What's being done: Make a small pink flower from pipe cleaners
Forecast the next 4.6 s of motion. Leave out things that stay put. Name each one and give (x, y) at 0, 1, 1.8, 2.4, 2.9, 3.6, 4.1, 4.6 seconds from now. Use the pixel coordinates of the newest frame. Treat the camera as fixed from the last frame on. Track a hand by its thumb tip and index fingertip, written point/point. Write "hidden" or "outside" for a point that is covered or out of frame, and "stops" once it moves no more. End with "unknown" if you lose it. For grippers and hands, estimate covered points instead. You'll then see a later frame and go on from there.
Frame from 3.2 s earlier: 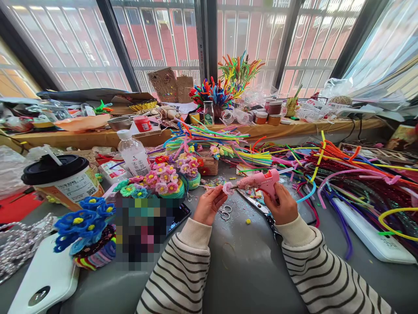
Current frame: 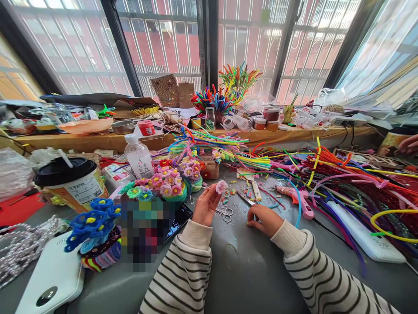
small pink pipe cleaner flower: (221, 187) (228, 191) stops
left hand: (215, 187)/(215, 185) (222, 190)/(221, 190) (224, 191)/(223, 192) (225, 192)/(224, 192) (223, 190)/(222, 191) stops
right hand: (248, 221)/(249, 221) (237, 194)/(240, 185) (237, 195)/(237, 190) (237, 194)/(237, 192) (238, 193)/(236, 192) (235, 195)/(232, 196) stops

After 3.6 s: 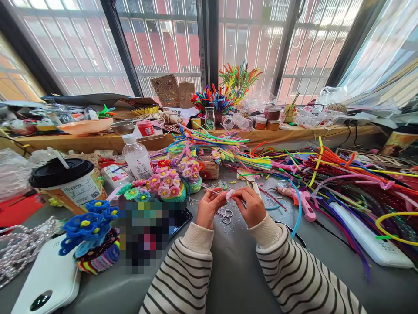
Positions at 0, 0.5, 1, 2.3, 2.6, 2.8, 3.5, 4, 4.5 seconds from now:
small pink pipe cleaner flower: (229, 194) (230, 196) (228, 194) (229, 195) (228, 195) (223, 193) (223, 192) (211, 171) (218, 177)
cream-colored lighter: (256, 188) (256, 188) (256, 188) (256, 188) (256, 188) (253, 188) (242, 186) (235, 184) (231, 193)
left hand: (225, 194)/(222, 189) (226, 194)/(221, 191) (223, 193)/(219, 190) (225, 195)/(221, 193) (223, 193)/(217, 191) (218, 191)/(213, 190) (217, 190)/(211, 190) (206, 174)/(200, 174) (212, 178)/(206, 177)
right hand: (235, 196)/(232, 198) (235, 196)/(232, 198) (234, 198)/(232, 198) (235, 197)/(232, 198) (234, 198)/(230, 198) (249, 187)/(246, 188) (259, 185)/(256, 183) (241, 175)/(227, 186) (232, 180)/(229, 199)

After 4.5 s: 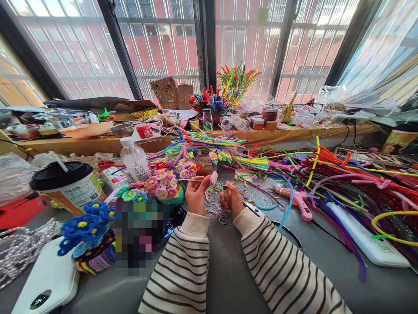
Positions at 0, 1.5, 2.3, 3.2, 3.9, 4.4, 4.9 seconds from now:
left hand: (208, 179)/(203, 178) (212, 186)/(205, 185) stops

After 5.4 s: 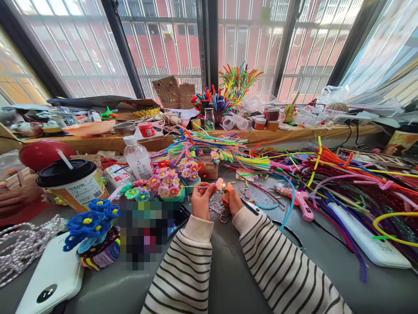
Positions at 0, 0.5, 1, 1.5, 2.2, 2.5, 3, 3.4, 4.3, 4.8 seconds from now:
small pink pipe cleaner flower: (219, 184) (220, 183) (219, 183) (222, 181) (190, 166) (186, 143) (203, 148) (205, 148) (208, 153) (208, 153)
cream-colored lighter: (226, 193) (227, 193) (240, 189) (241, 193) (239, 200) (240, 197) (237, 193) (235, 186) (232, 192) (232, 192)
bundle of pink pipe cleaners: hidden hidden hidden hidden (290, 166) (290, 166) (290, 166) (290, 166) (279, 161) (274, 163)
left hand: (214, 186)/(207, 185) (213, 185)/(207, 185) (212, 185)/(206, 184) (214, 182)/(210, 183) (190, 170)/(191, 163) (196, 151)/(187, 145) (207, 152)/(206, 150) (208, 153)/(208, 152) (215, 169)/(211, 163) (256, 169)/(252, 156)
right hand: (228, 182)/(229, 202) (230, 181)/(230, 202) (249, 181)/(238, 198) (251, 183)/(236, 199) (249, 186)/(234, 202) (247, 186)/(234, 203) (245, 188)/(230, 202) (229, 193)/(230, 191) (275, 162)/(272, 160) (271, 164)/(272, 163)

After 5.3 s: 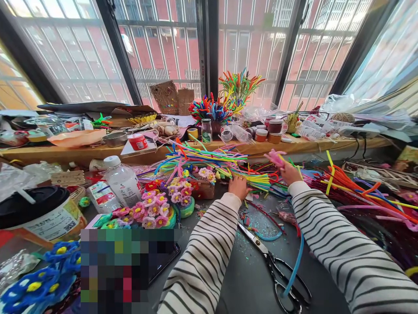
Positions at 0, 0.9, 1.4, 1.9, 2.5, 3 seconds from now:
bundle of pink pipe cleaners: (280, 162) (281, 186) (256, 173) (222, 155) (218, 161) (220, 162)
large bunch of dark red and multicolored pipe cleaners: (371, 201) (371, 201) (373, 204) (385, 209) outside outside
left hand: (255, 190)/(249, 177) (272, 182)/(270, 181) unknown
right hand: (282, 168)/(279, 163) (324, 199)/(331, 176) (368, 215)/(372, 194) (383, 226)/(401, 207) outside outside

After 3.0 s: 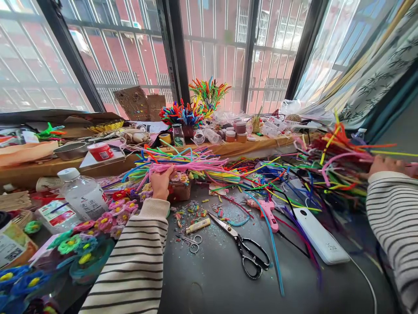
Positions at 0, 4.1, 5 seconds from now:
bundle of pink pipe cleaners: (187, 164) (176, 163) (165, 163)
left hand: (175, 167)/(172, 166) (158, 165)/(156, 166) (146, 163)/(143, 162)
right hand: (354, 165)/(376, 158) (280, 144)/(282, 147) (221, 166)/(222, 163)

